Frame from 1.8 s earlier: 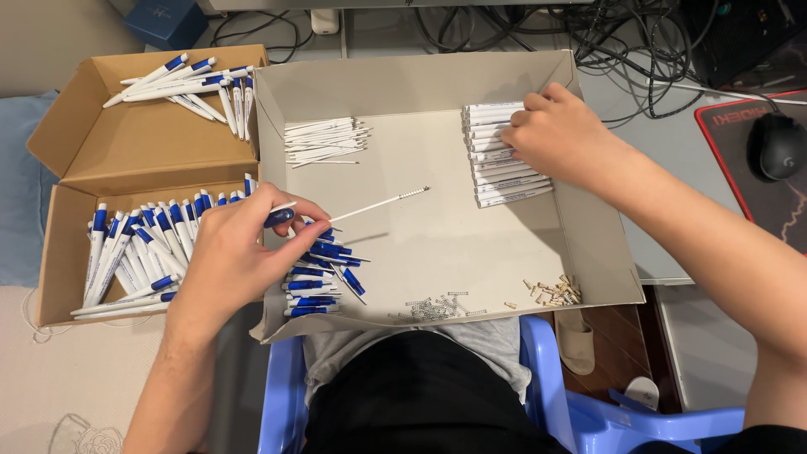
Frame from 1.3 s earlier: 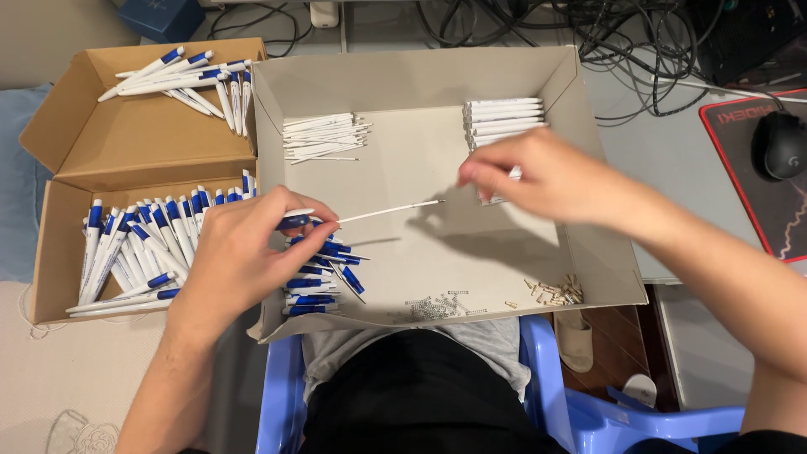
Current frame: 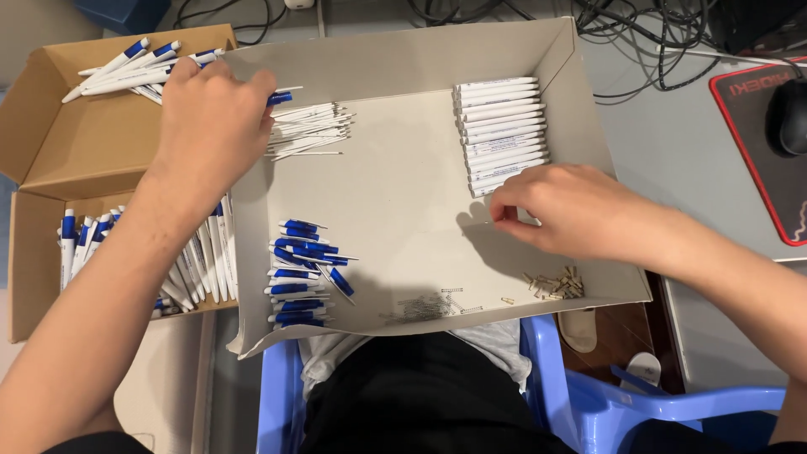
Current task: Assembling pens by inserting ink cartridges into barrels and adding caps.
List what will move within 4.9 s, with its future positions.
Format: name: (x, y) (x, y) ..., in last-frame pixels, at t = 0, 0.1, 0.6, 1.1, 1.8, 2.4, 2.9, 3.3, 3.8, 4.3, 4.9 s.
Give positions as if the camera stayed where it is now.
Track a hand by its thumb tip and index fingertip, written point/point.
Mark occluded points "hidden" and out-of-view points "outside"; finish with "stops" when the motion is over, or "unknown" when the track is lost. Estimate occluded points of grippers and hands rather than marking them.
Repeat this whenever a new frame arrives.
blue pen cap with white clip: (279, 97) (277, 98) (328, 163) (359, 222) (372, 245) (346, 230) (311, 230) hidden hidden hidden hidden
small metal spring: (490, 223) (490, 224) (460, 246) hidden hidden hidden hidden hidden hidden hidden hidden
left hand: (253, 104)/(250, 105) (243, 108)/(247, 108) (339, 170)/(319, 175) (352, 229)/(361, 227) (326, 245)/(376, 235) (322, 234)/(326, 229) (298, 238)/(294, 234) (251, 264)/(249, 307) (195, 187)/(194, 179) (182, 206)/(178, 199) (216, 194)/(213, 170)
right hand: (505, 223)/(507, 229) (502, 223)/(506, 228) (475, 246)/(480, 250) (440, 283)/(448, 288) (392, 217)/(371, 258) (393, 259)/(370, 270) (437, 245)/(444, 243) (509, 243)/(516, 252) (558, 258)/(561, 273) (539, 277)/(563, 277) (519, 280)/(544, 273)

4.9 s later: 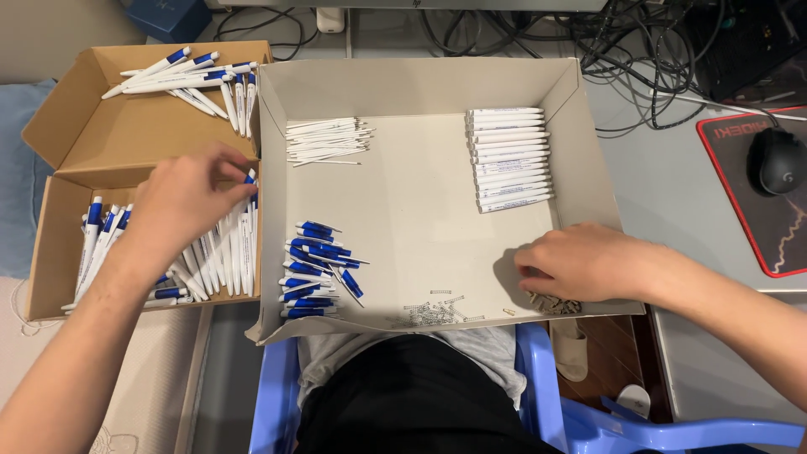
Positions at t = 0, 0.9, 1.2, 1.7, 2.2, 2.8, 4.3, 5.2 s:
white pen barrel: (251, 235) (457, 228) (453, 228) (455, 228) (454, 230) (454, 229) (445, 241) (437, 237)
blue pen cap with white clip: (251, 182) (396, 222) (397, 234) (399, 229) (400, 231) (401, 230) (398, 248) (398, 231)
left hand: (247, 187)/(245, 166) (408, 229)/(397, 219) (399, 243)/(397, 224) (392, 238)/(397, 227) (395, 243)/(400, 228) (399, 248)/(408, 221) (398, 255)/(409, 278) (401, 237)/(378, 251)
right hand: (524, 287)/(547, 282) (468, 222)/(443, 200) (463, 229)/(447, 225) (468, 230)/(453, 224) (467, 226)/(470, 234) (462, 227)/(468, 235) (464, 238)/(479, 249) (453, 238)/(460, 244)

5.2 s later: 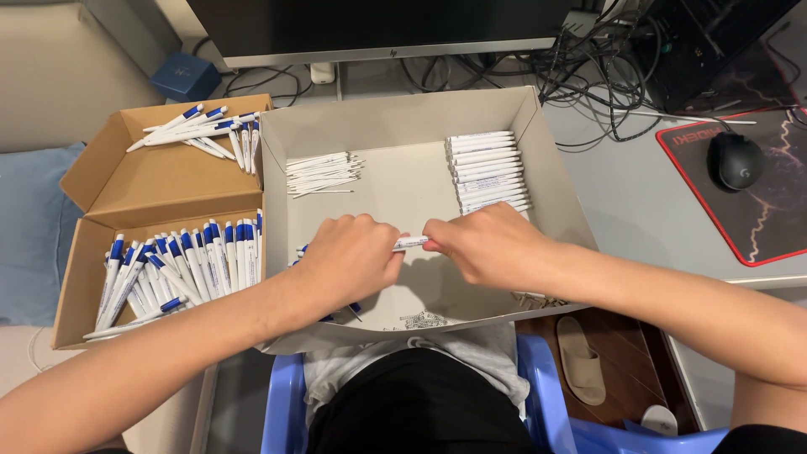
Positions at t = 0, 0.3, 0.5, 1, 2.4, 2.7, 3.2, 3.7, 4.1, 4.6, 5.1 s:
white pen barrel: (421, 241) (418, 252) (426, 228) (439, 245) stops
left hand: (392, 247)/(372, 260) (411, 264)/(375, 272) (411, 252)/(392, 243) (385, 251)/(391, 245) (385, 259)/(398, 249) (386, 259)/(400, 249) (386, 258)/(400, 248) (385, 259)/(402, 246) (387, 261)/(402, 249) stops
right hand: (436, 242)/(444, 248) (443, 237)/(443, 244) (437, 235)/(442, 232) (452, 249)/(448, 254) (458, 243)/(457, 242) (461, 236)/(461, 246) (457, 232)/(460, 245) (458, 235)/(455, 244) (456, 246)/(458, 242) stops

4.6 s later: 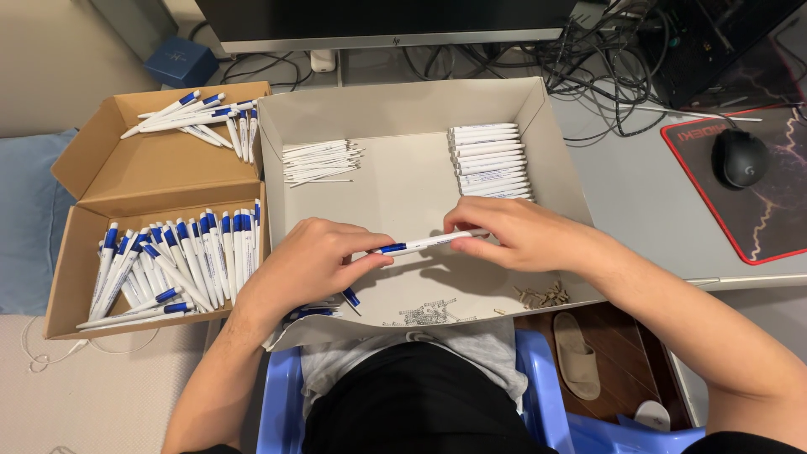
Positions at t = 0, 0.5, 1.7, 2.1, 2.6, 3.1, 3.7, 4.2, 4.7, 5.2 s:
left hand: (384, 259)/(400, 248) (388, 260)/(403, 248) (390, 264)/(405, 252) (392, 266)/(406, 253) (392, 265)/(404, 253) (392, 267)/(406, 254) (388, 262)/(399, 249) (373, 255)/(385, 241) (384, 260)/(391, 251) (384, 263)/(393, 257)
right hand: (454, 243)/(460, 239) (457, 243)/(454, 237) (459, 243)/(454, 249) (458, 240)/(458, 250) (454, 241)/(463, 254) (456, 250)/(452, 248) (459, 245)/(466, 239) (460, 240)/(465, 231) (452, 250)/(449, 245) (449, 262)/(448, 254)

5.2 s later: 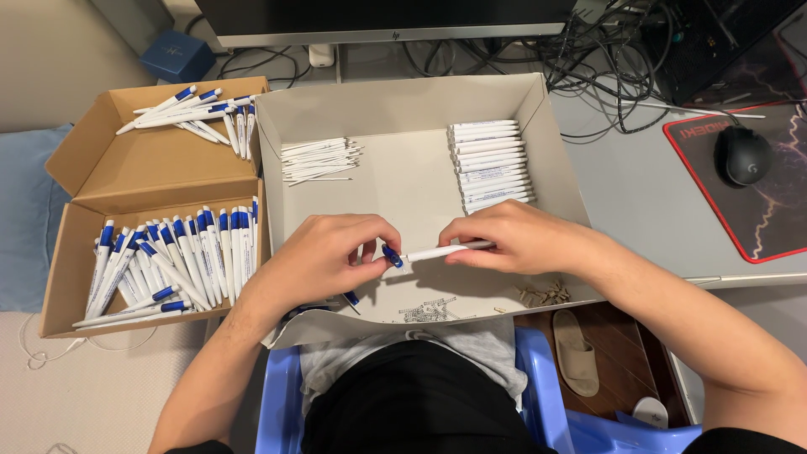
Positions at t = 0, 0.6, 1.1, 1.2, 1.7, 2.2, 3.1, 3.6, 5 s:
white pen barrel: (448, 251) (458, 240) (477, 232) (478, 232) (504, 163) (486, 133) hidden hidden hidden
blue pen cap with white clip: (392, 256) (356, 241) (317, 247) (314, 250) (291, 244) (289, 245) (300, 241) (276, 225) (280, 231)
thin white ink cartridge: (402, 257) (400, 240) (387, 237) (385, 238) (363, 227) (362, 228) (367, 226) (348, 206) (345, 216)
small metal spring: hidden hidden (423, 234) (422, 234) (401, 219) (397, 221) (404, 222) (432, 220) hidden
left hand: (383, 261)/(392, 255) (348, 240)/(362, 234) (320, 247)/(328, 239) (321, 246)/(327, 239) (305, 238)/(300, 236) (297, 242)/(297, 238) (314, 231)/(306, 233) (290, 218)/(282, 214) (293, 228)/(286, 222)
right hand: (449, 261)/(448, 252) (462, 246)/(456, 240) (482, 237)/(475, 233) (485, 234)/(477, 230) (507, 167)/(506, 165) (490, 131)/(506, 132) (413, 218)/(412, 242) (439, 216)/(436, 221) (378, 209)/(373, 209)

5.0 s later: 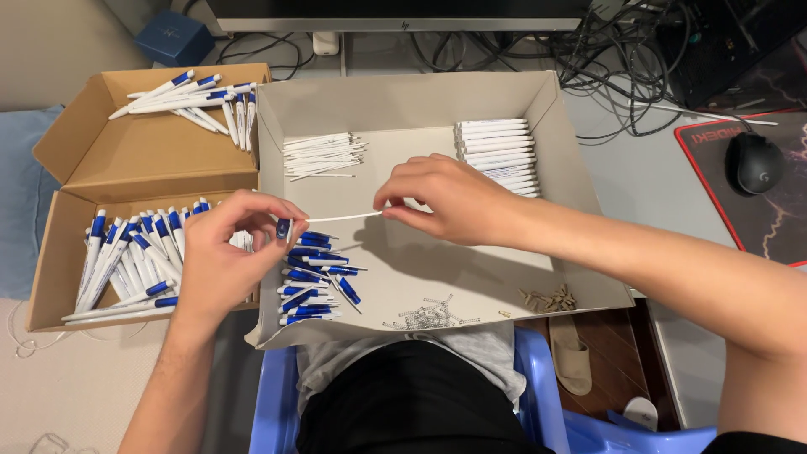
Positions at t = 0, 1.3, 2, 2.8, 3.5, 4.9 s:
blue pen cap with white clip: (284, 230) (341, 210) (416, 234) (381, 228) hidden hidden
left hand: (297, 226)/(290, 220) (332, 224)/(336, 204) (398, 232)/(405, 228) (357, 237)/(378, 217) (269, 261)/(281, 290) (238, 214)/(248, 197)
right hand: (386, 209)/(380, 209) (389, 180)/(365, 213) (396, 211)/(393, 243) (400, 215)/(379, 254) (499, 254)/(491, 277) (528, 293)/(541, 291)

